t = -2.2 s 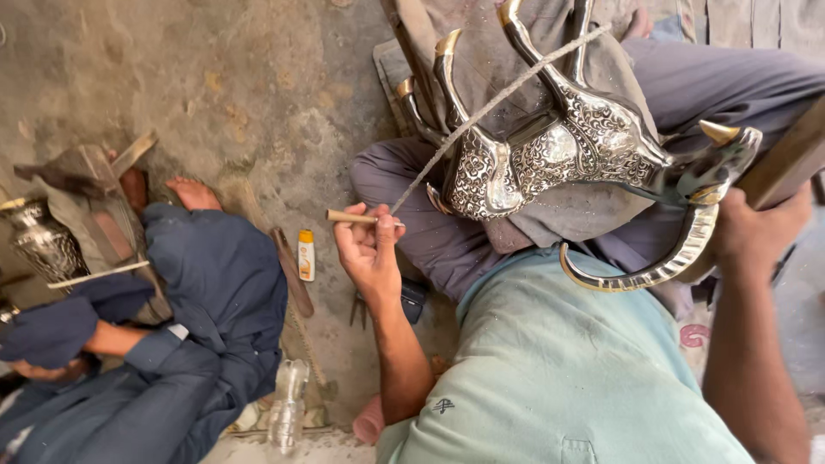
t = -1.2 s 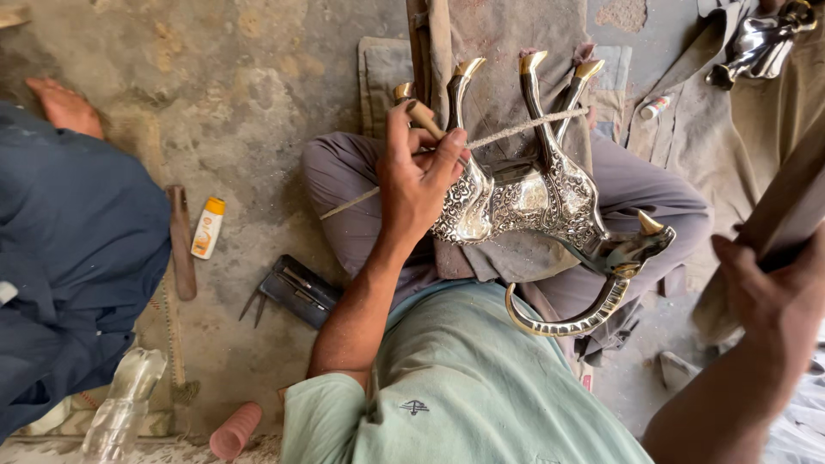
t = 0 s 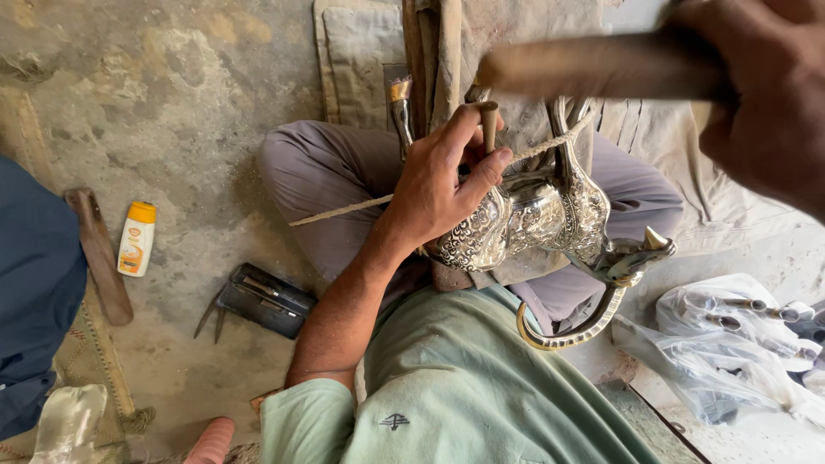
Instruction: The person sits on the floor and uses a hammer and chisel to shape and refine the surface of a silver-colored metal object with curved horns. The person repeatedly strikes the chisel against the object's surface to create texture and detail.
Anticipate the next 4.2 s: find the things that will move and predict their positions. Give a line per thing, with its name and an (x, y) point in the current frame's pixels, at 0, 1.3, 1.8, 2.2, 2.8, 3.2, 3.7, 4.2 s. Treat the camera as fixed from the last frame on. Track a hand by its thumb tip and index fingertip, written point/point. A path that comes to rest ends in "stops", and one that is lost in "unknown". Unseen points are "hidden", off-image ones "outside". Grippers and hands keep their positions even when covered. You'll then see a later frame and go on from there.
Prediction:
small metal chisel: (489, 128) (499, 122) (487, 140) (493, 142) (499, 144) (522, 147) stops
wooden mallet stick: (632, 68) (641, 96) (618, 71) (707, 67) (735, 72) (697, 91) (638, 135) (679, 95)
left hand: (507, 153)/(498, 127) (515, 150)/(501, 116) (509, 158)/(491, 137) (510, 162)/(495, 132) (516, 164)/(501, 133) (529, 170)/(521, 128) (533, 171)/(529, 130) (533, 172)/(532, 125)
right hand: (709, 72)/(688, 22) (721, 110)/(687, 62) (707, 108)/(688, 53) (724, 109)/(683, 63) (729, 112)/(695, 70) (736, 137)/(716, 95) (725, 137)/(707, 96) (717, 128)/(700, 92)

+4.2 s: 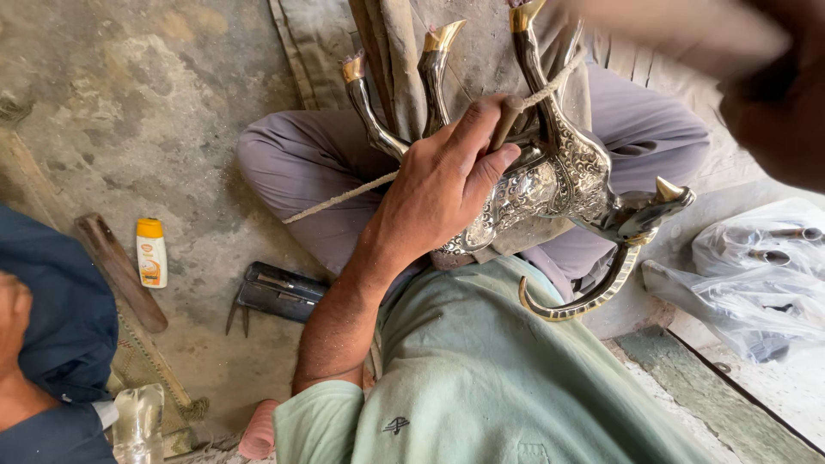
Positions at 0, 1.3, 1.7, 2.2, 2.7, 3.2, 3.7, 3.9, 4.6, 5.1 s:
small metal chisel: (505, 122) (526, 138) (539, 154) (544, 147) (468, 120) (476, 131) (387, 147) (423, 151) (438, 148) (315, 176)
wooden mallet stick: (696, 32) (769, 66) (683, 133) (662, 137) (702, 144) (614, 64) (645, 68) (619, 53) (566, 86) outside
thin beige rope: (384, 179) (384, 179) (384, 179) (384, 179) (384, 179) (384, 179) (384, 179) (384, 179) (384, 179) (454, 163)
left hand: (518, 152)/(512, 98) (533, 172)/(529, 124) (538, 192)/(536, 145) (546, 178)/(549, 130) (499, 143)/(474, 108) (501, 149)/(482, 112) (437, 148)/(414, 145) (458, 155)/(433, 137) (469, 152)/(449, 145) (354, 179)/(333, 168)
right hand: (746, 68)/(723, 25) (727, 133)/(720, 107) (697, 179)/(701, 135) (692, 185)/(714, 150) (697, 220)/(736, 152) (697, 122)/(742, 33) (702, 96)/(714, 19) (697, 89)/(695, 18) (690, 78)/(646, 35) (761, 159)/(792, 126)

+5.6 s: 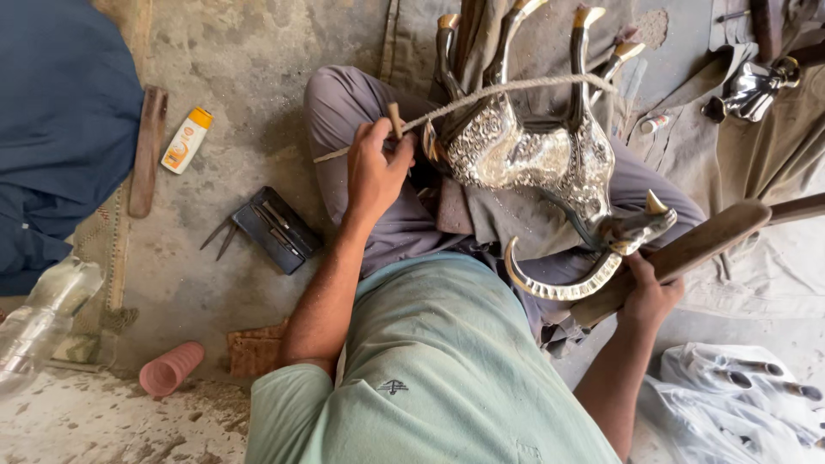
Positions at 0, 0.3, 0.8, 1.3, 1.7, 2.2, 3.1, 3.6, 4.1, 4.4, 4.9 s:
small metal chisel: (396, 122) (437, 159) (412, 140) (451, 36) outside outside (551, 7) (551, 9) (550, 7) (555, 6) (555, 13)
wooden mallet stick: (673, 260) (671, 263) (673, 269) (697, 231) (752, 61) outside (673, 11) (674, 11) outside outside (659, 19)
thin beige rope: (470, 98) (482, 152) (486, 156) (488, 174) stops
left hand: (413, 137)/(403, 131) (447, 185)/(445, 169) (434, 161)/(420, 148) (482, 70)/(460, 36) (543, 15)/outside (544, 44)/outside (543, 49)/(551, 7) (542, 50)/(544, 14) (545, 51)/outside (547, 52)/outside (543, 58)/outside
right hand: (635, 258)/(643, 249) (636, 257)/(644, 257) (636, 266)/(640, 261) (649, 243)/(675, 233) (707, 138)/(767, 91) (743, 38)/outside (739, 56)/outside (730, 62)/(738, 4) (714, 59)/outside (715, 60)/outside (714, 67)/(724, 15)

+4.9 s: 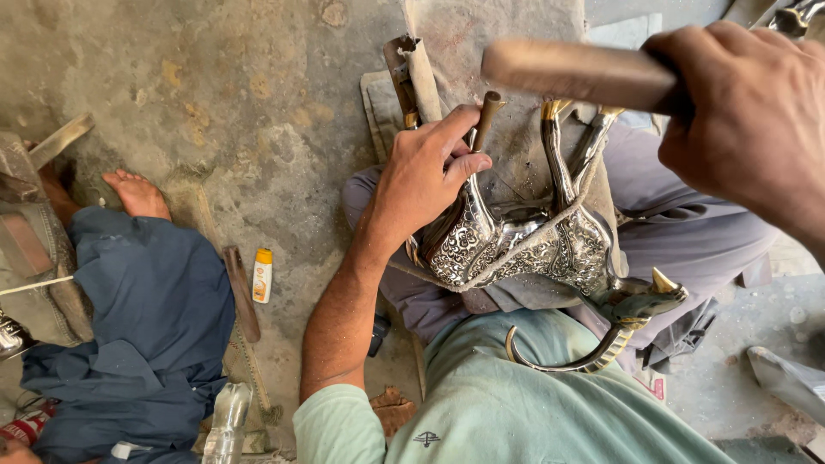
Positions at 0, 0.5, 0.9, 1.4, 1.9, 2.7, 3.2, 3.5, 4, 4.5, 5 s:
small metal chisel: (485, 121) (483, 135) (460, 123) (464, 130) (472, 128) (476, 133) (482, 140) (449, 135) (474, 137) (479, 132) (485, 139)
wooden mallet stick: (599, 77) (591, 103) (623, 73) (673, 72) (669, 58) (630, 46) (595, 80) (612, 55) (576, 81) (616, 50) (591, 95)
left hand: (492, 162)/(487, 108) (491, 170)/(483, 125) (476, 158)/(460, 122) (483, 158)/(462, 121) (487, 159)/(466, 126) (489, 168)/(471, 125) (488, 173)/(474, 131) (474, 162)/(451, 132) (487, 165)/(466, 126) (492, 169)/(473, 130) (492, 173)/(475, 133)
right hand: (683, 104)/(670, 52) (674, 126)/(659, 77) (686, 108)/(680, 78) (643, 105)/(652, 42) (671, 84)/(668, 55) (672, 98)/(669, 48) (679, 111)/(664, 60) (683, 96)/(651, 30) (656, 93)/(630, 49) (679, 94)/(649, 41) (673, 103)/(647, 53)

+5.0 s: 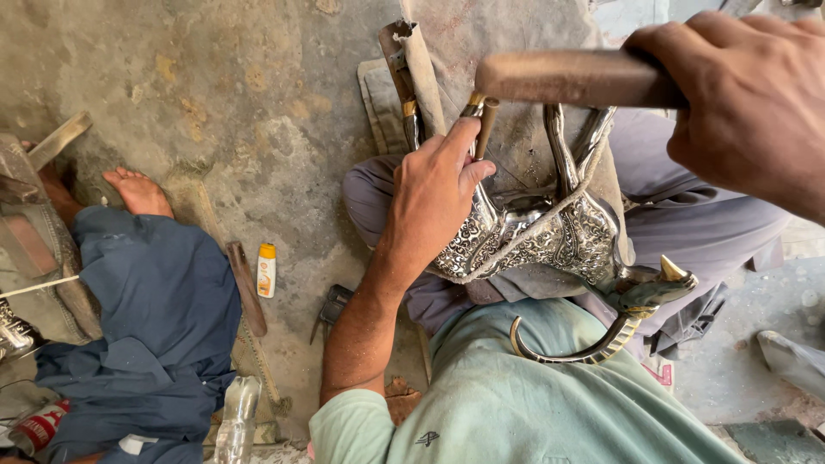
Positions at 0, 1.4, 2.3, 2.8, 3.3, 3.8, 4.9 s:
small metal chisel: (486, 129) (477, 128) (482, 125) (485, 130) (447, 133) (338, 270) (363, 310)
wooden mallet stick: (599, 79) (572, 62) (591, 41) (620, 49) (666, 69) (757, 211) (745, 233)
silver horned antelope figurine: (531, 237) (531, 237) (531, 237) (531, 237) (531, 237) (531, 237) (520, 251)
thin beige rope: (494, 260) (494, 260) (494, 260) (494, 260) (494, 260) (490, 258) (454, 298)
left hand: (494, 164)/(476, 122) (496, 160)/(468, 134) (497, 163)/(474, 127) (497, 169)/(475, 139) (470, 168)/(447, 145) (369, 269)/(346, 258) (391, 311)/(366, 297)
right hand: (689, 86)/(661, 31) (665, 73)/(647, 45) (679, 67)/(659, 55) (676, 89)/(653, 58) (726, 109)/(721, 74) (711, 215)/(728, 209) (720, 217)/(746, 200)

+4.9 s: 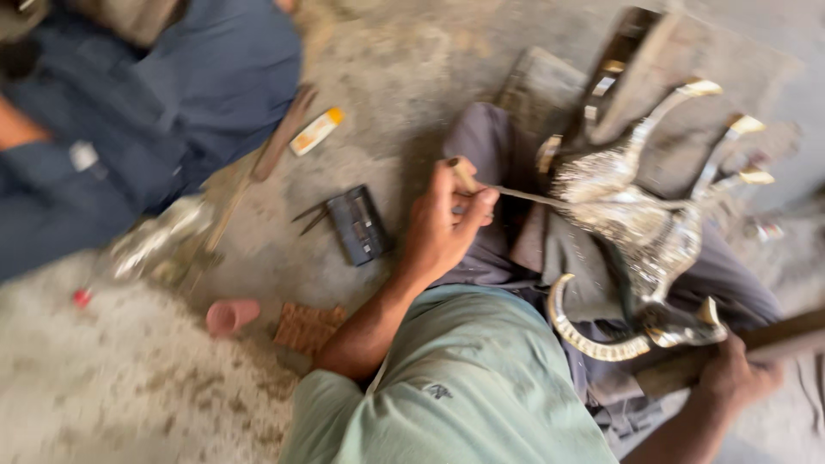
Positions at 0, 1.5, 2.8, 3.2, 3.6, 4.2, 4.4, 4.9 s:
small metal chisel: (464, 177) (658, 88) (647, 86) (648, 92) (635, 92) (628, 92) stops
wooden mallet stick: (735, 353) (807, 71) (804, 40) (816, 27) (805, 41) outside (792, 33) (785, 34)
thin beige rope: (574, 208) (599, 211) stops
left hand: (492, 192)/(474, 169) (669, 103)/(673, 72) (662, 105)/(662, 79) (662, 111)/(658, 98) (650, 108)/(640, 90) (646, 107)/(630, 104) (647, 109)/(634, 102) (646, 111)/(638, 96)
right hand: (725, 329)/(750, 329) outside outside outside outside outside stops

